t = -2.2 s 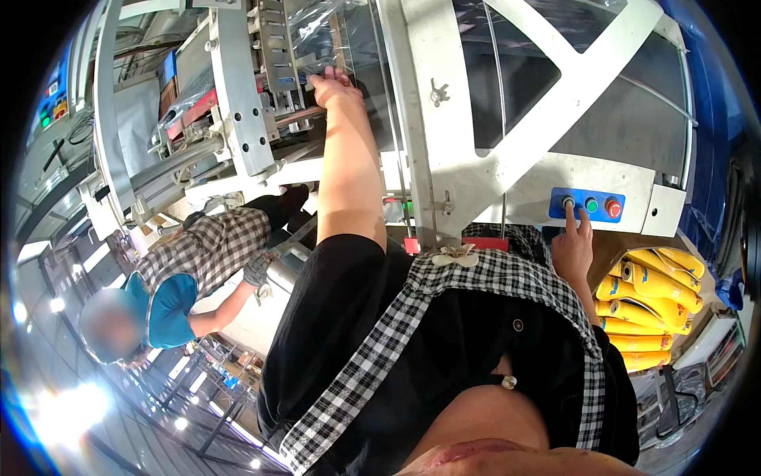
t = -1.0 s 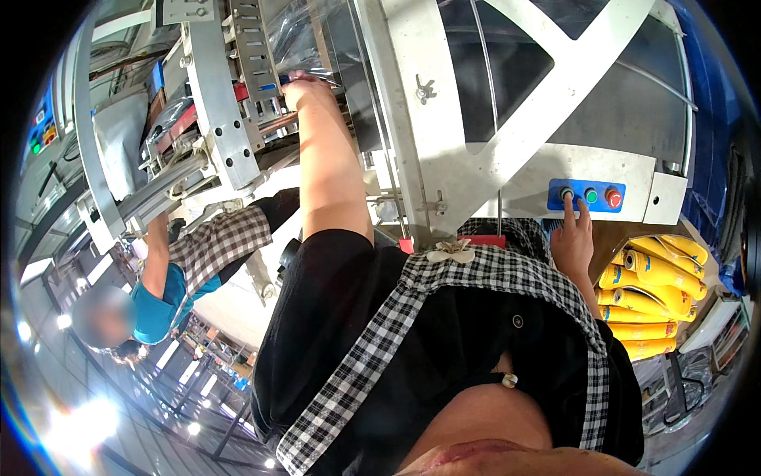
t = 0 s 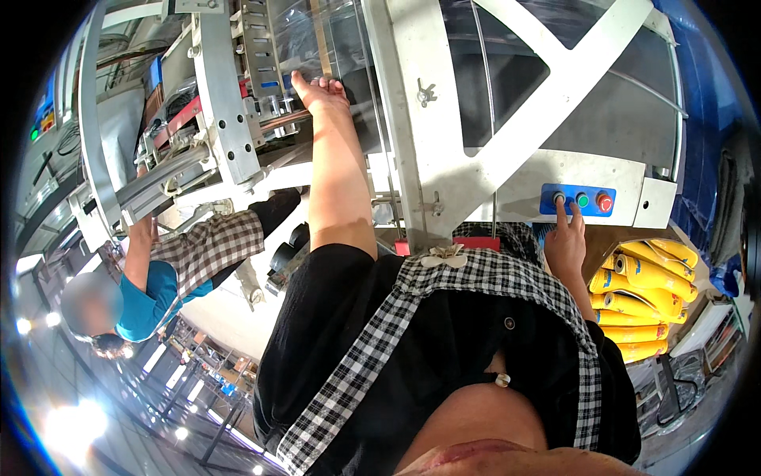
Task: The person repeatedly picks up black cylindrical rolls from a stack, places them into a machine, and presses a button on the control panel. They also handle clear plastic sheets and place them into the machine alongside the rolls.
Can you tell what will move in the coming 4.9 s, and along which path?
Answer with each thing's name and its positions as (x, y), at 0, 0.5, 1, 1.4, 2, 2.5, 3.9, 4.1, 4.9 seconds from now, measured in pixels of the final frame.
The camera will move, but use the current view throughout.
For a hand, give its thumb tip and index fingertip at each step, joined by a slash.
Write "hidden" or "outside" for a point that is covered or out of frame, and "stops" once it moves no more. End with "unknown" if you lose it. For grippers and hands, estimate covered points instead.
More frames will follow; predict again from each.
clear plastic film: (309, 42) (310, 37) (315, 38) (319, 39) (321, 48) (323, 62) stops
left hand: (289, 73)/(317, 79) (291, 77)/(313, 83) (293, 78)/(315, 82) (303, 76)/(320, 74) (310, 78)/(326, 78) (329, 183)/(335, 181) (433, 223)/(432, 216) (390, 240)/(393, 235) (310, 317)/(306, 325)
right hand: (558, 232)/(561, 199) (554, 232)/(560, 198) (551, 232)/(558, 196) (554, 228)/(560, 194) (554, 229)/(559, 193) (558, 221)/(574, 187) (570, 165)/(560, 173) (568, 157)/(560, 166) (606, 171)/(586, 186)

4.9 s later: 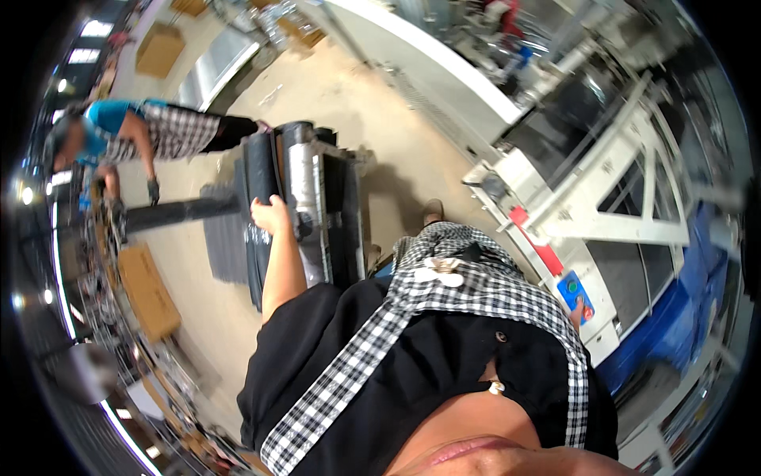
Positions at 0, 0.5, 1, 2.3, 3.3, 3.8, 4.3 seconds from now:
left hand: (272, 197)/(257, 200) (287, 219)/(269, 224) (272, 139)/(261, 131) unknown
right hand: (580, 296)/(558, 298) (583, 311)/(580, 316) (658, 277)/(663, 281) (611, 311)/(614, 313) (653, 201)/(660, 197) (647, 165)/(652, 157) (614, 138)/(617, 129)

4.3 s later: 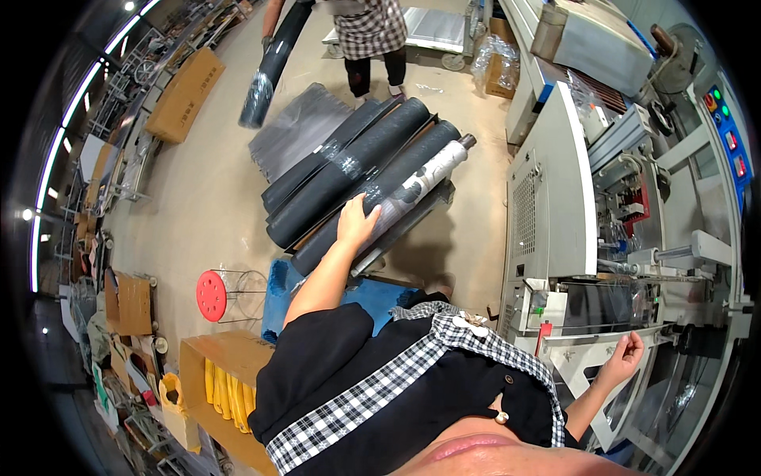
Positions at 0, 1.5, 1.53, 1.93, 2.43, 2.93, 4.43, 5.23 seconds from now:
black roll with tape band: (274, 62) (274, 62) (274, 62) (274, 62) (274, 62) (431, 111) outside outside
left hand: (378, 209)/(362, 195) (417, 185)/(411, 165) (418, 183)/(412, 164) (428, 100)/(423, 112) (379, 64)/(410, 72) (400, 93)/(430, 81) outside outside
right hand: (625, 337)/(630, 334) (617, 351)/(619, 349) (617, 351)/(619, 350) (622, 341)/(625, 340) (594, 192)/(597, 165) (525, 148)/(540, 124) outside outside

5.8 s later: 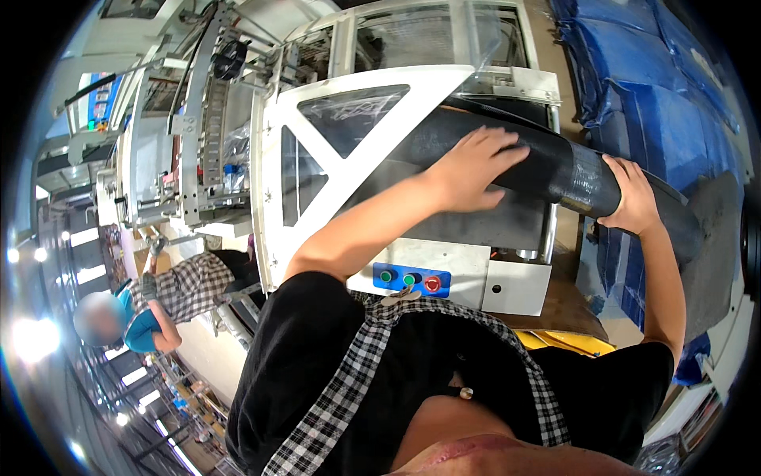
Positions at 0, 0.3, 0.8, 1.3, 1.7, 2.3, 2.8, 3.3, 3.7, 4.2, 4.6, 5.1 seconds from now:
black roll with tape band: (568, 174) (495, 149) (389, 146) (404, 137) (362, 137) (289, 149) (246, 143) (245, 140) (240, 143) (237, 146) (209, 156) (175, 171)
left hand: (495, 192)/(520, 150) (297, 188)/(283, 182) (256, 166)/(277, 167) (265, 169)/(273, 172) (263, 170)/(269, 171) (261, 166)/(268, 164) (259, 163)/(271, 161) (263, 152)/(281, 152) (264, 149)/(295, 144) (272, 155)/(294, 156) (262, 194)/(274, 197) (260, 229)/(265, 224)
right hand: (611, 220)/(609, 156) (575, 193)/(565, 129) (547, 172)/(543, 119) (602, 182)/(612, 177) (558, 157)/(564, 148) (467, 137)/(482, 135) (455, 107)/(454, 73) (450, 108)/(444, 82) (462, 98)/(460, 68) (445, 106)/(446, 76) (389, 150)/(389, 114) (392, 211)/(386, 186)

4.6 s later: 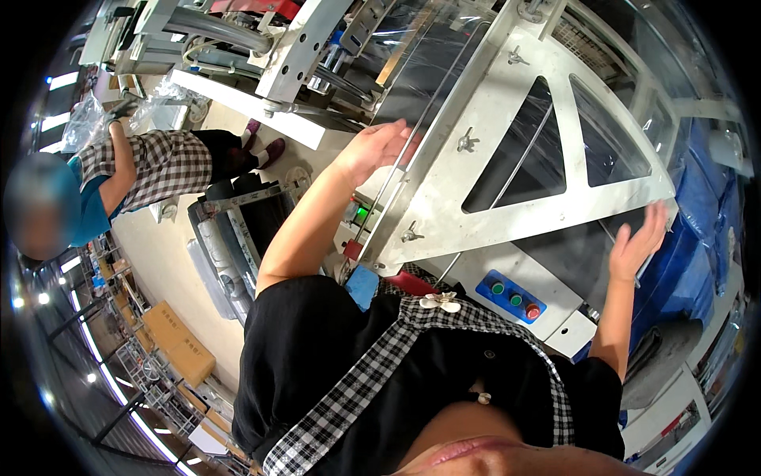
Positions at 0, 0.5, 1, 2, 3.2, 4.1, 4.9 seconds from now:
black roll with tape band: (371, 13) outside stops
clear plastic film: (422, 48) (422, 48) (422, 48) (422, 48) (428, 25) (421, 31) (415, 41)
left hand: (401, 122)/(412, 135) (383, 177)/(390, 170) (348, 271)/(344, 256) (126, 36)/(106, 22) (424, 63)/(415, 47) (403, 62)/(394, 62) (385, 69)/(387, 69)
right hand: (617, 225)/(637, 199) (566, 259)/(576, 236) (495, 308)/(496, 296) (492, 301)/(497, 298) (479, 328)/(485, 325) (485, 307)/(475, 306) (495, 288)/(479, 288)

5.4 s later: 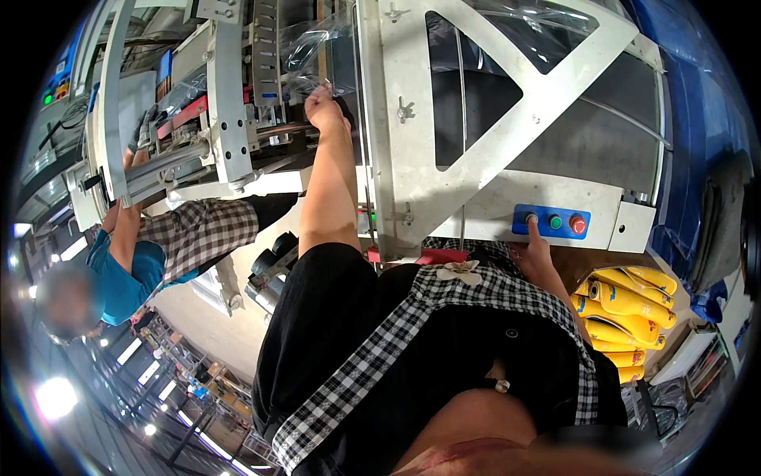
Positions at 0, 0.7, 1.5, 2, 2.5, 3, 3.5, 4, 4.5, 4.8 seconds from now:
left hand: (323, 86)/(322, 84) (319, 89)/(323, 89) (312, 92)/(316, 93) (324, 100)/(326, 101) (327, 110)/(326, 115) (332, 107)/(327, 116) (323, 103)/(329, 105) (314, 97)/(327, 98) (329, 133)/(335, 138) (322, 218)/(328, 219)
right hand: (531, 217)/(520, 227) (532, 218)/(518, 227) (533, 218)/(521, 226) (530, 219)/(516, 228) (527, 219)/(514, 227) (531, 218)/(518, 227) (531, 217)/(519, 224) (533, 216)/(521, 224) (560, 215)/(548, 225) (542, 194)/(532, 199)

